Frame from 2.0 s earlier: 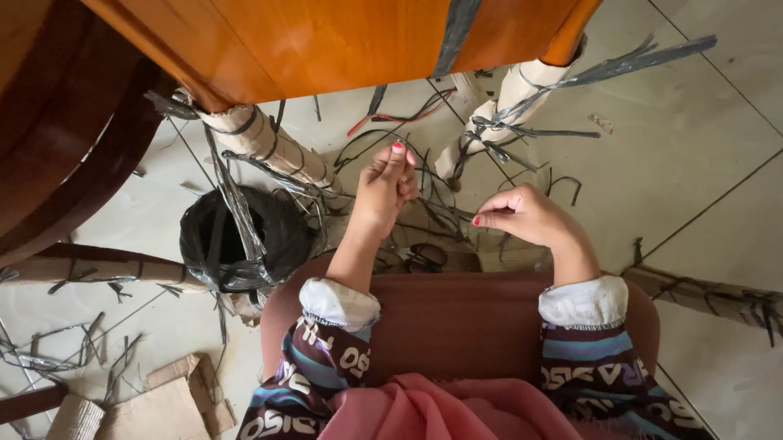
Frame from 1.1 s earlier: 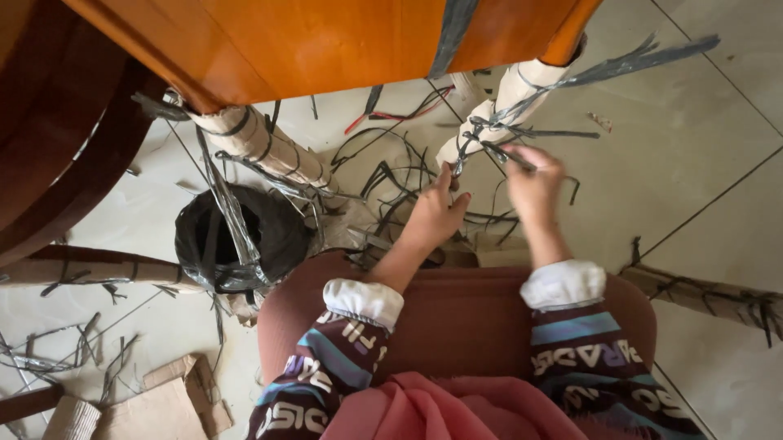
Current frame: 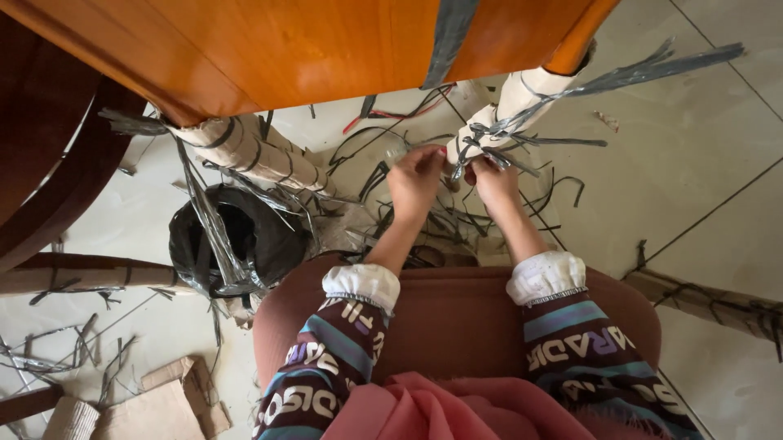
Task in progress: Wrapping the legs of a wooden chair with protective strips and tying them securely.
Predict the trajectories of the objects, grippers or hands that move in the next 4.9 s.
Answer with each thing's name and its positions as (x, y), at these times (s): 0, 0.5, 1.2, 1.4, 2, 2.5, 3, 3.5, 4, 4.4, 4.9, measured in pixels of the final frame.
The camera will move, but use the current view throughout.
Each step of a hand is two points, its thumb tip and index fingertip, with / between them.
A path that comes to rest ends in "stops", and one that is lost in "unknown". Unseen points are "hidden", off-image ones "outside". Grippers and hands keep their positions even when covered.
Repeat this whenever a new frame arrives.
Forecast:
thin dark plastic tying strip: (453, 165) (454, 165) (460, 167) (456, 171) (439, 173) (440, 191) (449, 169) (454, 166) (456, 162) (455, 169) (460, 184)
left hand: (440, 152)/(440, 148) (435, 159)/(427, 135) (436, 167)/(434, 152) (438, 163)/(436, 151) (427, 172)/(428, 171) (438, 213)/(443, 216) (452, 169)/(455, 143) (448, 150)/(450, 147) (445, 149)/(443, 145) (449, 166)/(448, 141) (454, 164)/(449, 147)
right hand: (477, 153)/(467, 163) (481, 140)/(474, 122) (484, 157)/(477, 157) (473, 179)/(463, 173) (450, 178)/(448, 180) (440, 171)/(443, 181) (448, 177)/(448, 178) (463, 175)/(458, 169) (461, 167)/(454, 174) (468, 169)/(455, 177) (469, 207)/(468, 215)

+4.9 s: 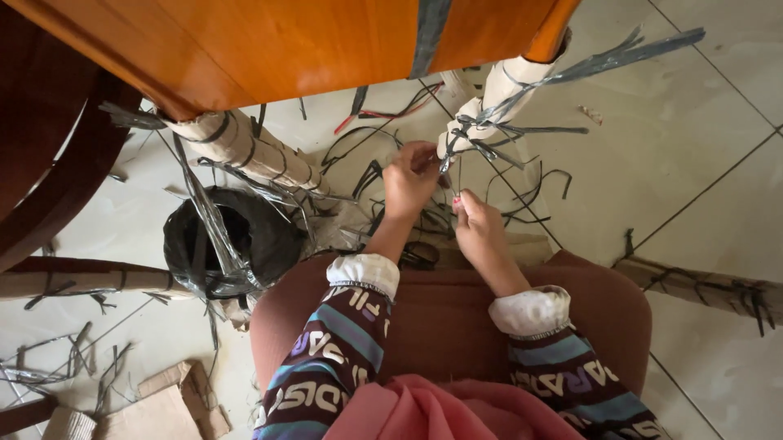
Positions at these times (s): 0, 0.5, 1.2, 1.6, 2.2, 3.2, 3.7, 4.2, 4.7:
thin dark plastic tying strip: (448, 181) (443, 186) (443, 188) (446, 180) (449, 183) (444, 184) (433, 193) stops
left hand: (441, 162)/(435, 145) (445, 173)/(432, 154) (455, 185)/(448, 181) (450, 184)/(447, 185) (444, 188)/(442, 183) (447, 184)/(444, 181) (443, 183)/(439, 179) (433, 195)/(434, 195) (429, 198)/(431, 201)
right hand: (457, 203)/(457, 212) (443, 205)/(442, 210) (452, 217)/(447, 214) (464, 174)/(456, 179) (458, 183)/(452, 188) (449, 165)/(446, 172) (454, 176)/(445, 173) (457, 196)/(456, 197) (446, 179)/(447, 176)

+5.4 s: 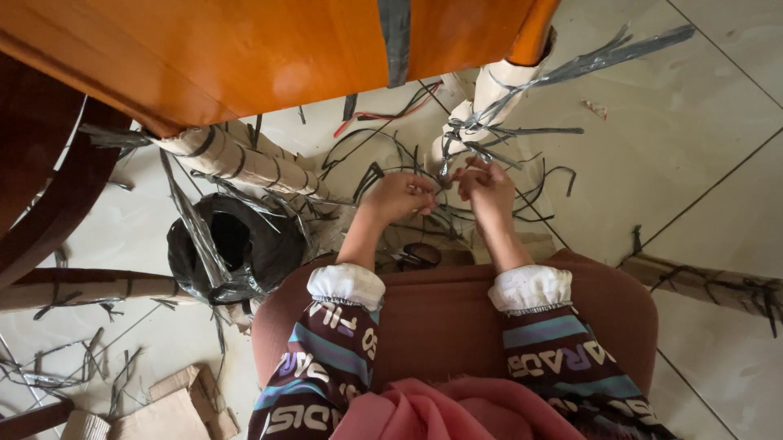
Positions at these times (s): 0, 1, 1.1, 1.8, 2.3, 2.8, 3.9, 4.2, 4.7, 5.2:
thin dark plastic tying strip: (444, 187) (441, 166) (442, 165) (446, 162) (445, 174) (452, 171) (448, 170) (449, 171) (454, 173) (460, 175)
left hand: (432, 198)/(431, 188) (427, 154)/(424, 153) (433, 150)/(429, 150) (428, 150)/(425, 133) (437, 185)/(439, 175) (454, 171)/(455, 170) (456, 175)/(453, 175) (460, 176)/(452, 176) (459, 180)/(455, 174) (441, 186)/(449, 180)
right hand: (463, 176)/(466, 162) (459, 160)/(456, 162) (457, 159)/(453, 169) (461, 161)/(461, 164) (456, 165)/(456, 169) (469, 169)/(464, 162) (451, 165)/(455, 169) (453, 166)/(455, 175) (463, 167)/(464, 177) (484, 161)/(485, 167)

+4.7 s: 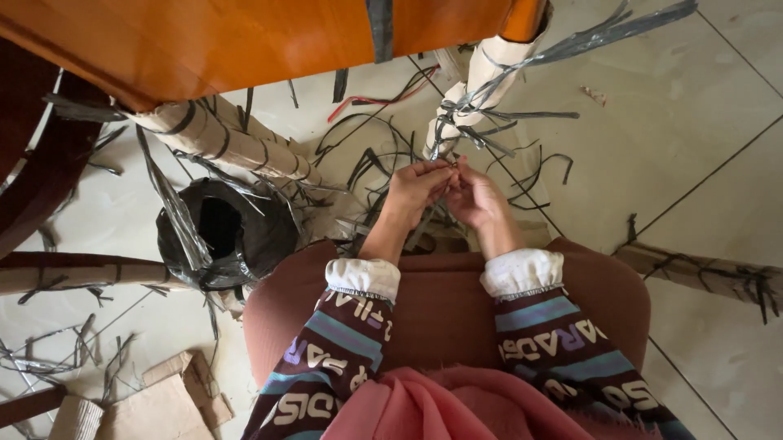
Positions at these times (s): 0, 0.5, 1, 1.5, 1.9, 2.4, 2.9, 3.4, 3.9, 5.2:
left hand: (453, 170)/(450, 164) (436, 176)/(444, 170) (416, 155)/(416, 153) (430, 155)/(434, 163) (446, 157)/(442, 157) (444, 160)/(442, 158) (449, 158)/(439, 157) (439, 169)/(434, 161) (429, 162)/(431, 157) (412, 147)/(410, 146)
right hand: (458, 157)/(459, 167) (479, 150)/(480, 157) (481, 151)/(485, 157) (453, 167)/(454, 164) (468, 190)/(463, 188) (448, 186)/(445, 183) (444, 165)/(445, 167) (435, 160)/(443, 156) (437, 160)/(443, 155) (462, 166)/(466, 155)

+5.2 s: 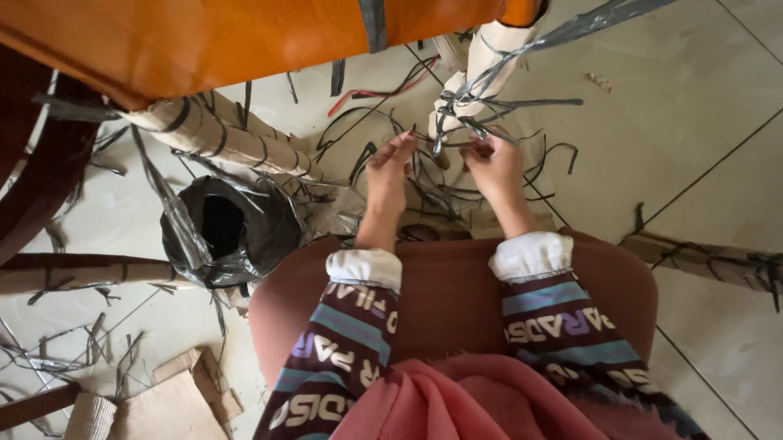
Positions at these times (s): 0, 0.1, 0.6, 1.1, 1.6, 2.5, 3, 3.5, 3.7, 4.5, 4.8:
orange wooden furniture with wrapped legs: (284, 32) (284, 32) (284, 32) (284, 32) (284, 32) (284, 32) (284, 32) (284, 32) (284, 32) outside outside
left hand: (413, 137)/(411, 136) (414, 146)/(411, 140) (433, 274)/(428, 269) (439, 278)/(433, 282) (439, 270)/(433, 279) (438, 273)/(435, 276) (391, 218)/(407, 207) (370, 221)/(382, 210) (331, 217)/(314, 202) (285, 122)/(294, 149) (285, 125)/(289, 141)
right hand: (464, 155)/(468, 144) (473, 168)/(484, 143) (493, 262)/(491, 244) (450, 260)/(452, 263) (453, 252)/(454, 249) (459, 248)/(460, 242) (454, 239)/(450, 232) (451, 245)/(452, 239) (463, 235)/(451, 222) (439, 96)/(455, 77) (446, 83)/(452, 97)

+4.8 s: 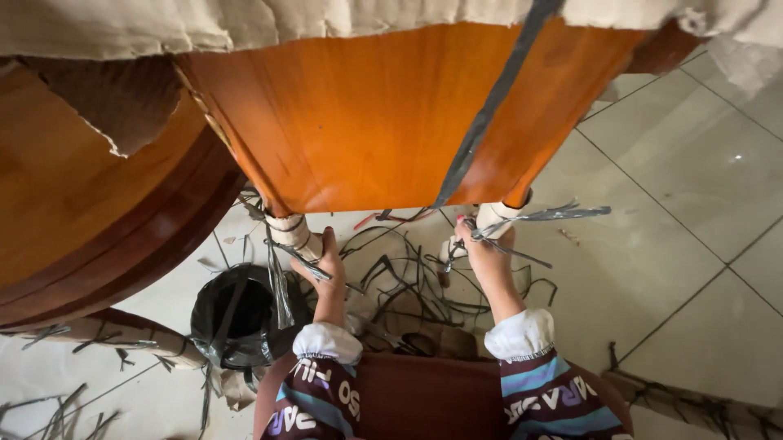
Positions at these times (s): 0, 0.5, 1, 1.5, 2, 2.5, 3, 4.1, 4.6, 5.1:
orange wooden furniture with wrapped legs: (410, 116) (394, 121) (387, 121) (400, 113) (474, 105) (490, 103) (491, 82) (432, 109) stops
left hand: (328, 232)/(328, 245) (327, 234)/(327, 257) (326, 225)/(324, 243) (325, 221)/(320, 233) (360, 206)/(350, 215) (355, 185)/(354, 201) (353, 175)/(350, 187) (467, 318)/(445, 279) (451, 288)/(449, 275) (457, 283)/(454, 270)
right hand: (456, 222)/(460, 232) (459, 286)/(500, 257) (468, 220)/(477, 185) (505, 194)/(513, 186) (551, 226)/(553, 209) (534, 234)/(537, 223) (518, 223)/(522, 216) (458, 310)/(479, 280) (433, 291)/(442, 266) (417, 293)/(427, 270)

